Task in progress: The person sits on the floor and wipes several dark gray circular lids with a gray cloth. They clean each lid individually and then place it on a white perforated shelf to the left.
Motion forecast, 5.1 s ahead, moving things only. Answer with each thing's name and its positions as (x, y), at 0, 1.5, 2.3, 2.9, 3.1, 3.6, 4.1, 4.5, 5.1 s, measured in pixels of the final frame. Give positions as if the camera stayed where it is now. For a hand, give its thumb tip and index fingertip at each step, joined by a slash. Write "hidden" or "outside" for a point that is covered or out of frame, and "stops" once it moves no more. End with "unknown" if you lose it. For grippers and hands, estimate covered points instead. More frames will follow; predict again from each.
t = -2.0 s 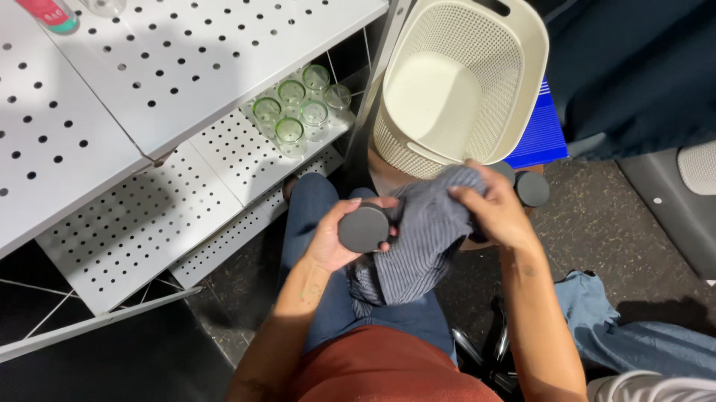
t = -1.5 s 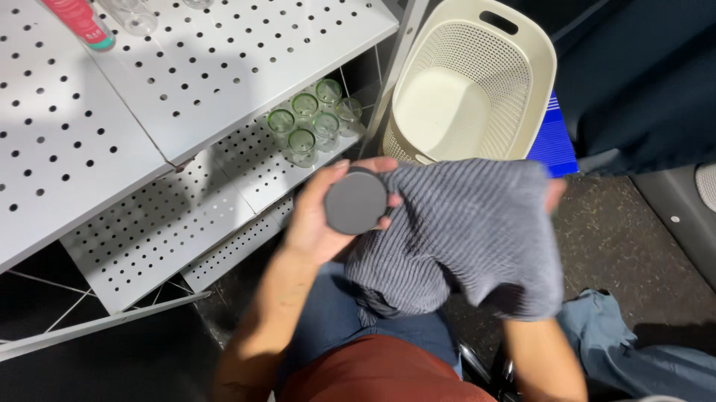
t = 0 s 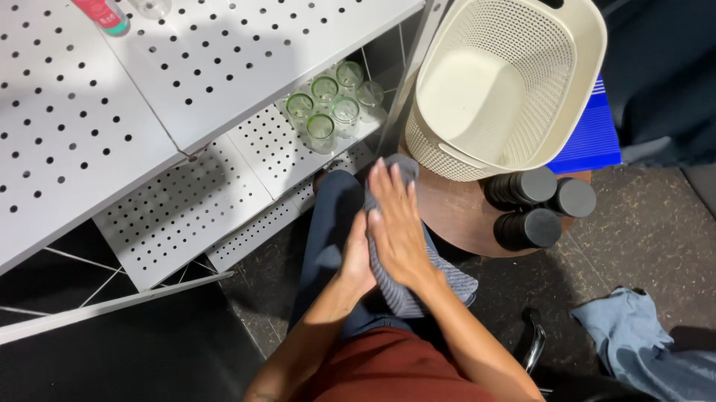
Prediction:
dark gray round lid: hidden hidden (390, 229) (387, 236) (388, 236) (390, 236) (392, 235) (412, 233) (420, 220)
gray ribbed cloth: (414, 262) (415, 267) (423, 241) (414, 264) (422, 265) (417, 275) (435, 244) (388, 223) (397, 236)
left hand: (369, 205)/(390, 193) (354, 217)/(372, 212) (375, 212)/(392, 199) (373, 210)/(399, 199) (371, 206)/(393, 201) (376, 215)/(395, 207) (404, 237)/(398, 217) (417, 238)/(420, 225) (428, 228)/(431, 215)
right hand: (371, 223)/(371, 182) (353, 248)/(357, 205) (394, 213)/(390, 175) (421, 204)/(413, 165) (419, 199)/(409, 161) (382, 227)/(372, 193) (488, 184)/(445, 196) (417, 200)/(400, 194) (437, 211)/(416, 216)

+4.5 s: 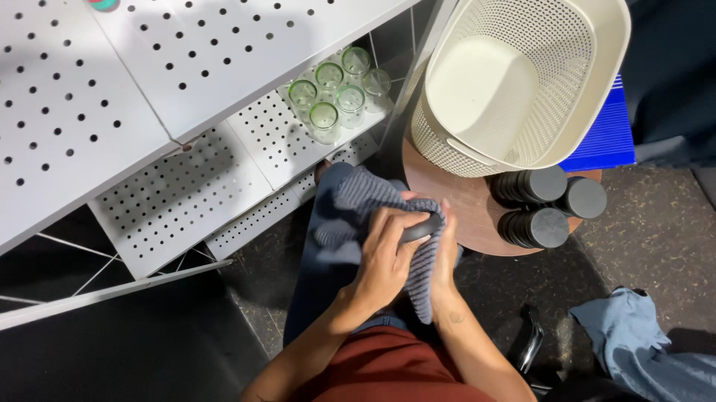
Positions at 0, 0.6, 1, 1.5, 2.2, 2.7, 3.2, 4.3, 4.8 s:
dark gray round lid: (416, 230) (426, 218) (421, 224) (422, 221) (431, 224) (428, 224) (428, 225) (416, 207) (403, 220)
gray ribbed cloth: (392, 218) (400, 232) (413, 229) (418, 235) (413, 235) (420, 235) (416, 231) (420, 254) (409, 262)
left hand: (421, 235)/(425, 222) (434, 226)/(438, 213) (420, 226)/(429, 218) (426, 228)/(430, 219) (437, 232)/(439, 216) (434, 231)/(436, 219) (434, 227)/(439, 219) (408, 213)/(407, 196) (389, 199)/(428, 182)
right hand: (424, 196)/(406, 188) (443, 207)/(421, 211) (440, 205)/(415, 191) (448, 210)/(423, 197) (445, 215)/(423, 208) (441, 200)/(420, 197) (452, 201)/(421, 195) (446, 232)/(425, 223) (416, 229)/(424, 226)

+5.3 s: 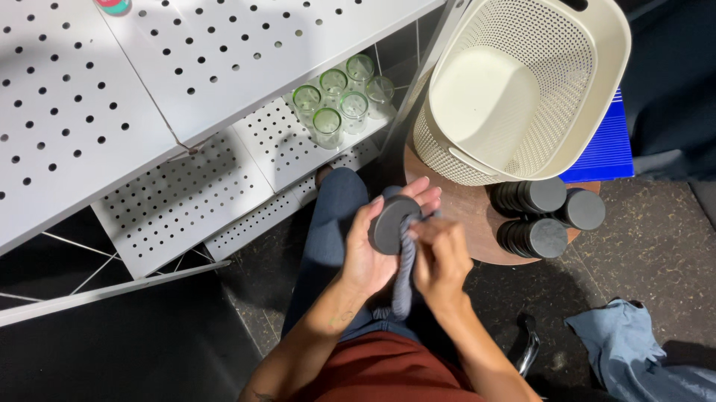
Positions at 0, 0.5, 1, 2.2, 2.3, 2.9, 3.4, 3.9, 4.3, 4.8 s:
dark gray round lid: (395, 224) (391, 218) (384, 222) (377, 235) (373, 235) (395, 215) (408, 227) (425, 243) (409, 216) (424, 217)
gray ribbed cloth: (405, 268) (416, 275) (434, 236) (411, 213) (439, 245) (407, 240) (419, 262) (446, 261) (429, 229) (441, 219)
left hand: (380, 206)/(425, 186) (378, 200)/(411, 182) (367, 193)/(414, 182) (374, 204)/(433, 187) (378, 207)/(438, 193) (413, 213)/(412, 212) (437, 226)/(423, 215) (442, 234)/(423, 226) (395, 214)/(400, 211) (413, 209)/(414, 205)
right hand: (412, 239)/(409, 239) (439, 247)/(437, 250) (393, 256)/(382, 248) (401, 239)/(387, 230) (385, 252)/(370, 243) (426, 226)/(419, 214) (451, 211)/(422, 215) (464, 220)/(448, 249) (440, 228)/(439, 204) (459, 215)/(447, 190)

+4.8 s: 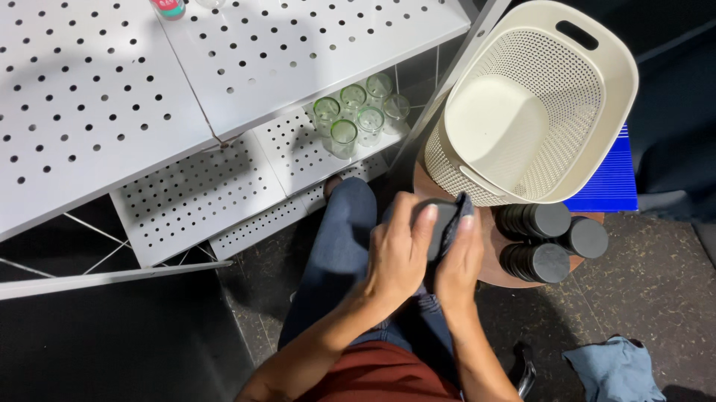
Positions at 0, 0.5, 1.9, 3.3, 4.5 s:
dark gray round lid: (437, 227) (431, 248) hidden (277, 256) (163, 229)
gray ribbed cloth: (452, 232) (445, 261) (447, 272) (402, 278) (402, 278)
left hand: (428, 218)/(428, 215) (440, 224)/(429, 235) (373, 213)/(394, 198) (271, 254)/(259, 250) (164, 256)/(136, 248)
right hand: (470, 229)/(459, 205) (464, 223)/(447, 230) (386, 229)/(386, 192) (277, 295)/(269, 242) (174, 252)/(163, 216)

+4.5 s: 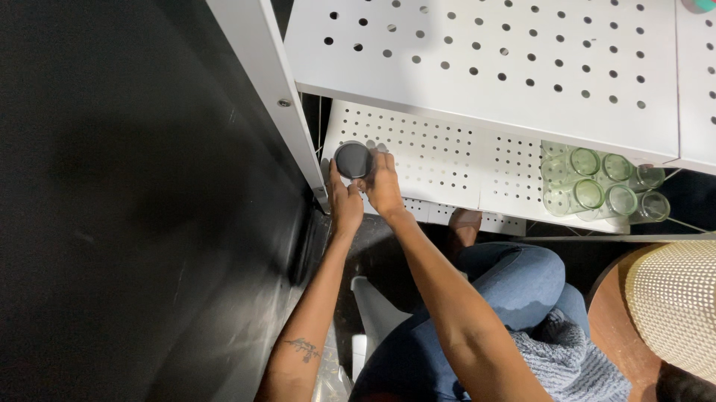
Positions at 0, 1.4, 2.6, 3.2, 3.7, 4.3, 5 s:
gray ribbed cloth: (563, 362) (563, 362) (563, 362) (540, 387) (605, 399) outside outside
dark gray round lid: outside outside outside (571, 322) (606, 356) (654, 378) (646, 358)
left hand: (351, 186)/(332, 162) (492, 260)/(494, 229) outside (567, 292)/(589, 306) (639, 325)/(635, 331) (666, 358)/(683, 342) (637, 344)/(647, 336)
right hand: (351, 186)/(367, 150) (506, 265)/(506, 241) outside (571, 381)/(580, 376) (649, 376)/(645, 352) (638, 389)/(668, 362) (623, 389)/(639, 360)

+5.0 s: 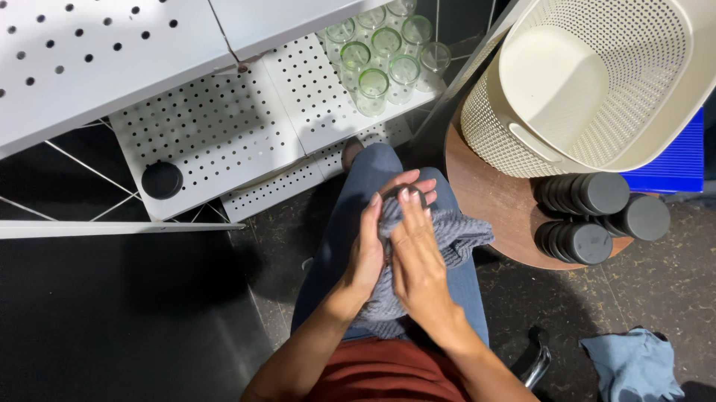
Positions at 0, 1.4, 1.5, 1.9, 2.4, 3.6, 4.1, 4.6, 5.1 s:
gray ribbed cloth: (416, 257) (408, 271) (410, 262) (417, 255) (415, 253) (417, 241) (409, 241) (419, 245) (416, 253)
dark gray round lid: (403, 207) (406, 221) (405, 229) (407, 213) (398, 229) (417, 220) stops
left hand: (379, 203)/(409, 184) (392, 203)/(423, 194) (396, 212)/(427, 196) (388, 204)/(424, 197) (412, 199)/(421, 211) (417, 223)/(421, 222) (414, 225)/(416, 224) (423, 224)/(437, 215) (422, 228)/(427, 219)
right hand: (397, 243)/(390, 214) (420, 253)/(422, 218) (424, 241)/(429, 207) (406, 250)/(396, 222) (427, 222)/(421, 195) (445, 224)/(434, 198) (424, 223)/(417, 206) (442, 220)/(444, 215) (448, 221)/(429, 212)

